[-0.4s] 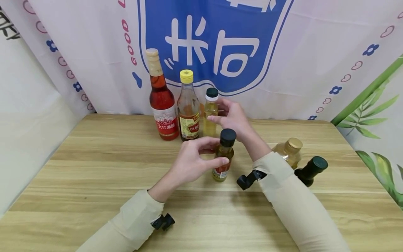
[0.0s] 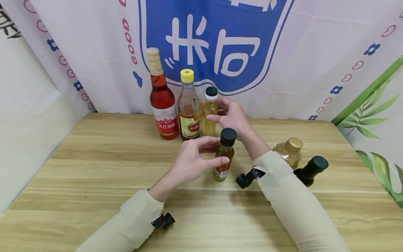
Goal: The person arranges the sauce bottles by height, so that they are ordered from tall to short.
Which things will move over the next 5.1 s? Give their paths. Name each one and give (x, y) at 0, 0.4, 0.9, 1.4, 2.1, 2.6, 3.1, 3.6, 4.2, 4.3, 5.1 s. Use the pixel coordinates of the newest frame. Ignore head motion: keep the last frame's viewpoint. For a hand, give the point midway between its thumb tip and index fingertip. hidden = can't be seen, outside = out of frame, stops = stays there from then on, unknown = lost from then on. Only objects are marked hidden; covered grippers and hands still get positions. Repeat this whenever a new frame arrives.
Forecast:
right hand: (204, 109) (204, 109) (203, 109) (204, 109) (203, 110) (204, 110) (219, 97) (272, 105) (305, 151) (304, 158) (303, 169)

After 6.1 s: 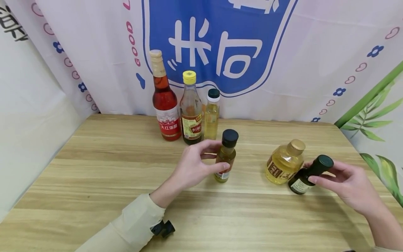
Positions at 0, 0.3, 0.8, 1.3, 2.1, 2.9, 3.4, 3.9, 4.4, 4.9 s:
small oil bottle with red label and black cap: (225, 157) (225, 157) (225, 157) (226, 154) (228, 133) (232, 123) stops
left hand: (221, 154) (221, 154) (221, 153) (221, 149) (224, 129) (229, 118) (227, 121) stops

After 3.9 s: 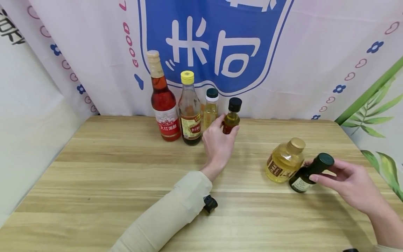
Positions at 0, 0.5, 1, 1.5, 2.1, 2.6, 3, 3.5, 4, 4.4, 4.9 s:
left hand: (226, 120) (225, 119) (224, 120) (225, 118) (263, 138) (284, 153) (284, 153) (282, 154) stops

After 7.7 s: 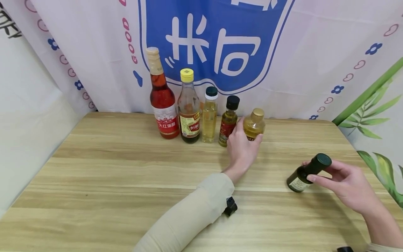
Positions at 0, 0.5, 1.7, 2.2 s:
small dark green bottle: (307, 174) (307, 174) (291, 147) (277, 135)
right hand: (302, 170) (302, 170) (286, 143) (272, 130)

